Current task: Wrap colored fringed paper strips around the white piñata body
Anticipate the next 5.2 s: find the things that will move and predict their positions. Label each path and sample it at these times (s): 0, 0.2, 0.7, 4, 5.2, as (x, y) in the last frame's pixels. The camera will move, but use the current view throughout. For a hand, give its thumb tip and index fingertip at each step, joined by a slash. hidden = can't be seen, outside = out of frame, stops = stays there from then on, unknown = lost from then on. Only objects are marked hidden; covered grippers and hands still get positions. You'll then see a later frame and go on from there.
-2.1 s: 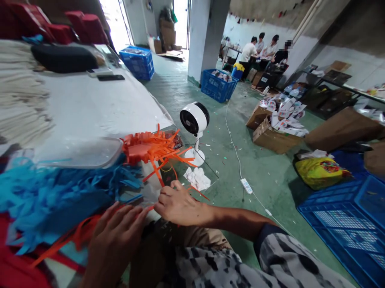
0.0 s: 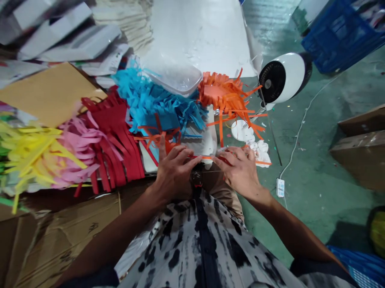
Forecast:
orange fringed paper strip: (207, 158) (207, 157) (201, 157) (189, 220) (136, 197)
left hand: (194, 161)/(203, 159) (198, 167)/(206, 161) (197, 164)/(201, 162) (199, 200)/(198, 195) (135, 164)/(146, 161)
right hand: (222, 164)/(213, 157) (216, 170)/(206, 159) (203, 172)/(202, 157) unknown

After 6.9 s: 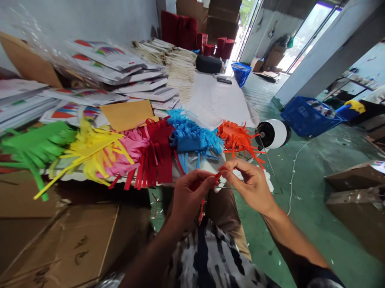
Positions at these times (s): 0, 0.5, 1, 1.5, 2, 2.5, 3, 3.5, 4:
orange fringed paper strip: (215, 179) (218, 177) (222, 181) (239, 169) (254, 149) (249, 151) (256, 152) stops
orange fringed paper sheet: hidden hidden hidden hidden (239, 131) (241, 130) (243, 127) (259, 77) (278, 150)
left hand: (217, 176)/(216, 178) (220, 176)/(219, 179) (225, 182)/(225, 191) (237, 170)/(235, 180) (232, 130)/(233, 132) (235, 123)/(235, 128) (243, 116)/(242, 119) (258, 46)/(248, 58) (291, 129)/(285, 137)
right hand: (222, 171)/(222, 174) (221, 178)/(220, 172) (233, 173)/(233, 179) (265, 152)/(257, 154) (255, 156)/(248, 149) (254, 159)/(245, 153) (255, 138)/(248, 131) (255, 138)/(247, 129) (287, 130)/(256, 139)

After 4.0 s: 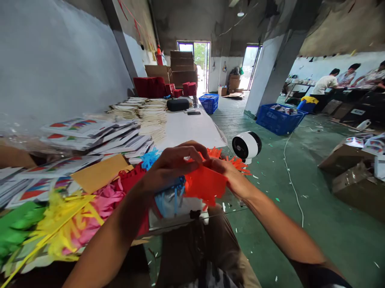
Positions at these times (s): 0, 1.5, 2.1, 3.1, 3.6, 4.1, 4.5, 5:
orange fringed paper sheet: (206, 181) (208, 206) (197, 207) (198, 202) (200, 202) (204, 200) (203, 199) (196, 200)
right hand: (210, 161)/(199, 171) (223, 183)/(231, 191) (212, 194)/(216, 200) (210, 199)/(213, 203) (211, 199)/(215, 202) (215, 195)/(218, 196) (221, 208)/(211, 198) (216, 206)/(211, 207)

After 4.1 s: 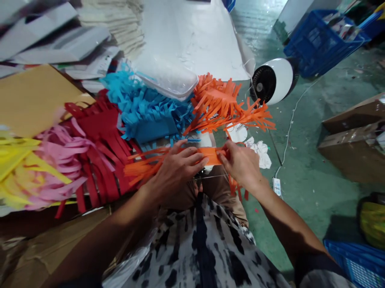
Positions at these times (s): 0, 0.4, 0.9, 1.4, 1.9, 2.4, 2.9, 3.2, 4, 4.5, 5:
orange fringed paper sheet: (210, 156) (209, 157) (200, 157) (208, 155) (206, 154) (204, 154) (208, 153) (202, 154) (211, 152) stops
left hand: (200, 164)/(209, 161) (199, 170)/(213, 164) (179, 170)/(186, 172) (205, 166)/(206, 163) (194, 160)/(193, 162) (191, 152)/(185, 157) (200, 162)/(208, 159) (175, 158)/(183, 160) (206, 157)/(206, 155) (202, 156)/(205, 152) (199, 157)/(200, 156)
right hand: (223, 152)/(226, 152) (235, 172)/(222, 158) (225, 165)/(217, 164) (218, 164)/(217, 160) (219, 157)/(219, 159) (217, 151)/(222, 157) (221, 160)/(211, 157) (234, 164)/(223, 158) (215, 159)/(215, 153) (215, 158)/(212, 151) (223, 156)/(218, 154)

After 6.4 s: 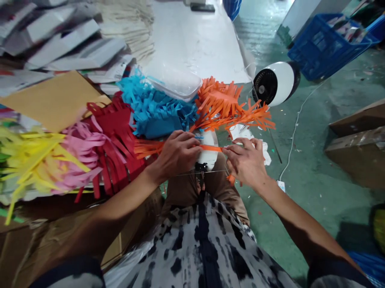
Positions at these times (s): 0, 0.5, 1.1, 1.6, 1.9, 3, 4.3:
orange fringed paper sheet: (211, 148) (212, 146) (211, 148) (210, 148) (210, 148) (212, 175) (196, 172)
left hand: (198, 151)/(201, 151) (207, 146)/(204, 146) (203, 149)/(200, 150) (203, 148)/(197, 150) (201, 147)/(200, 146) (212, 184)/(215, 178) (205, 147)/(198, 150)
right hand: (228, 157)/(222, 153) (219, 147)/(220, 149) (219, 147)/(222, 148) (220, 145)/(223, 148) (221, 146)/(222, 146) (221, 178)/(213, 175) (221, 151)/(214, 142)

